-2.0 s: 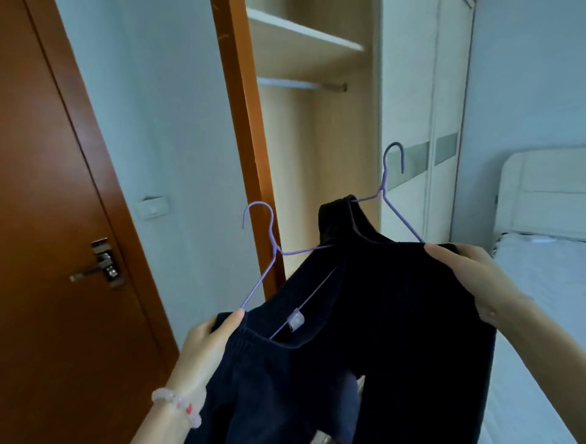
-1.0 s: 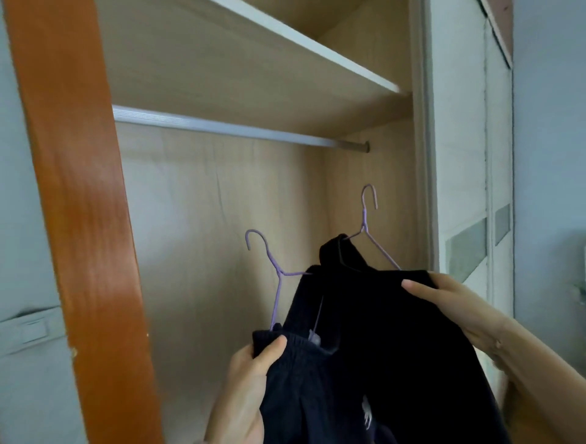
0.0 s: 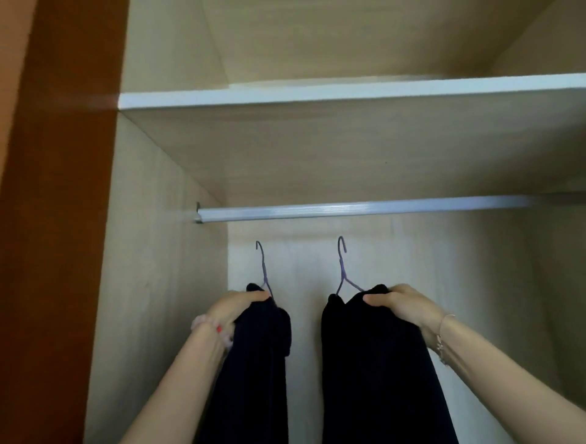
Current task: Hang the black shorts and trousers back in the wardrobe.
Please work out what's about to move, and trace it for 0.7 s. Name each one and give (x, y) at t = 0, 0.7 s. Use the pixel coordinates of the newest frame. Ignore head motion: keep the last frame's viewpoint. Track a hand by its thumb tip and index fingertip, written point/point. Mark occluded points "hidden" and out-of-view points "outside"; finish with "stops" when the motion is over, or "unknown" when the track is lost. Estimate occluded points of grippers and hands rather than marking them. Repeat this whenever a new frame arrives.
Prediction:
dark navy shorts on purple hanger: (252, 371) (235, 346)
black trousers on purple hanger: (380, 371) (328, 338)
left hand: (272, 303)/(267, 316) (254, 282)/(253, 288)
right hand: (366, 305)/(367, 312) (320, 253)/(316, 260)

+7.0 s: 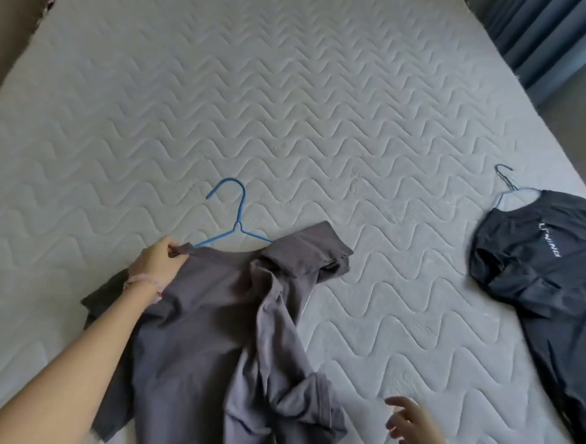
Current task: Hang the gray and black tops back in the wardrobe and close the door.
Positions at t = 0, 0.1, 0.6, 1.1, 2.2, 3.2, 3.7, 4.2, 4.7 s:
gray T-shirt on blue hanger: (220, 339) (218, 354) outside hidden outside hidden hidden outside hidden
black Li-Ning T-shirt on blue hanger: (545, 284) (545, 284) (545, 284) (545, 284) (545, 284) (524, 289) (560, 288) outside hidden
left hand: (188, 255)/(181, 255) (180, 259)/(170, 261) outside unknown
right hand: (392, 422)/(386, 413) (401, 437)/(386, 421) outside outside outside (574, 199)/(559, 194) outside outside unknown

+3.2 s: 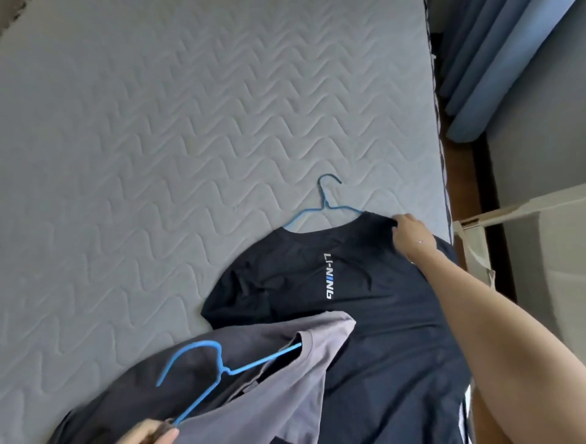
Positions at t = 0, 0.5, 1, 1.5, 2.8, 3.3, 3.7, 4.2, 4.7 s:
black Li-Ning T-shirt on blue hanger: (375, 330) (388, 337) (335, 362) hidden outside outside outside outside outside
right hand: (398, 227)/(396, 219) (394, 245)/(395, 247) (220, 268)/(225, 246) unknown

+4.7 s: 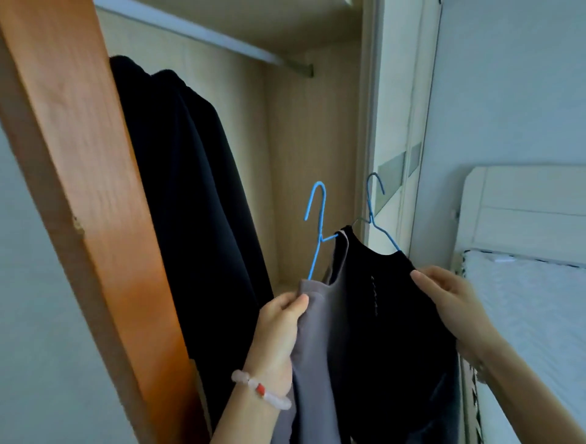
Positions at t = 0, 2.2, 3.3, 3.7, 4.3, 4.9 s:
gray T-shirt on blue hanger: (316, 366) (197, 140) (217, 146) (238, 145) (279, 159) (285, 155)
black Li-Ning T-shirt on blue hanger: (398, 352) (263, 125) (271, 149) (294, 151) (310, 154) (323, 139)
left hand: (305, 300)/(319, 309) (178, 83)/(190, 85) (198, 86)/(209, 83) (233, 96)/(231, 90) (261, 99)/(255, 94) (242, 84)/(237, 82)
right hand: (411, 272)/(402, 281) (249, 88)/(247, 88) (274, 93)/(265, 92) (289, 99)/(284, 97) (295, 100)/(288, 99) (271, 67)/(269, 58)

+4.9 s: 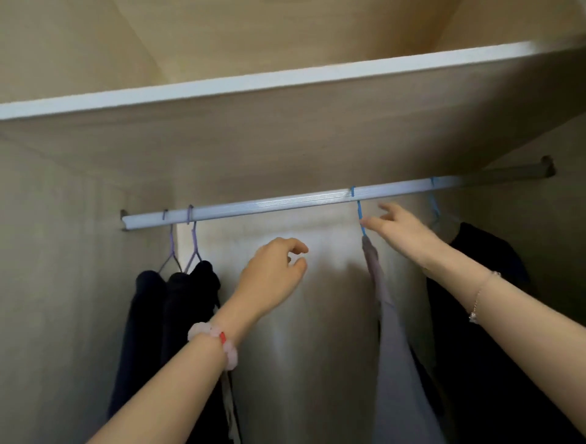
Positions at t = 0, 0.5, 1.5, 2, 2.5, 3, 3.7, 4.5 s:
black trousers on purple hanger: (190, 316) (195, 363) (303, 351) (304, 347) (272, 354) (275, 360) (263, 358) (264, 362)
gray T-shirt on blue hanger: (396, 366) (378, 354) (401, 353) (383, 343) (359, 350) (376, 359) (394, 356) (382, 363)
black Li-Ning T-shirt on blue hanger: (490, 357) (490, 357) (490, 357) (490, 357) (490, 357) (490, 357) (495, 357) (537, 390)
left hand: (301, 257)/(308, 250) (175, 292)/(178, 295) (287, 295)/(286, 280) (280, 289)/(278, 266) (253, 285)/(262, 283) (256, 279)/(266, 280) (254, 281)/(258, 273) (251, 282)/(256, 272)
right hand: (362, 218)/(377, 201) (364, 263)/(355, 256) (380, 271)/(361, 259) (373, 276)/(351, 267) (360, 276)/(334, 257) (366, 274)/(340, 262) (451, 258)/(449, 236) (400, 278)/(373, 275)

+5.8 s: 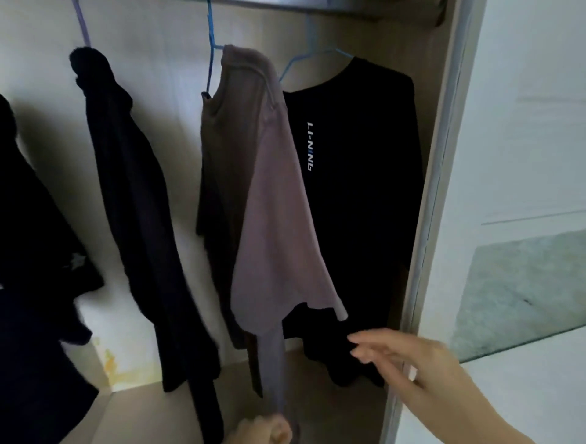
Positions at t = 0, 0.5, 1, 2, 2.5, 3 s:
white sliding wardrobe door: (513, 220) (549, 208) (524, 202) (89, 178) outside outside
right hand: (360, 363)/(335, 342) (463, 267)/(479, 214) (448, 268)/(459, 219) (126, 301)/(112, 241) outside outside

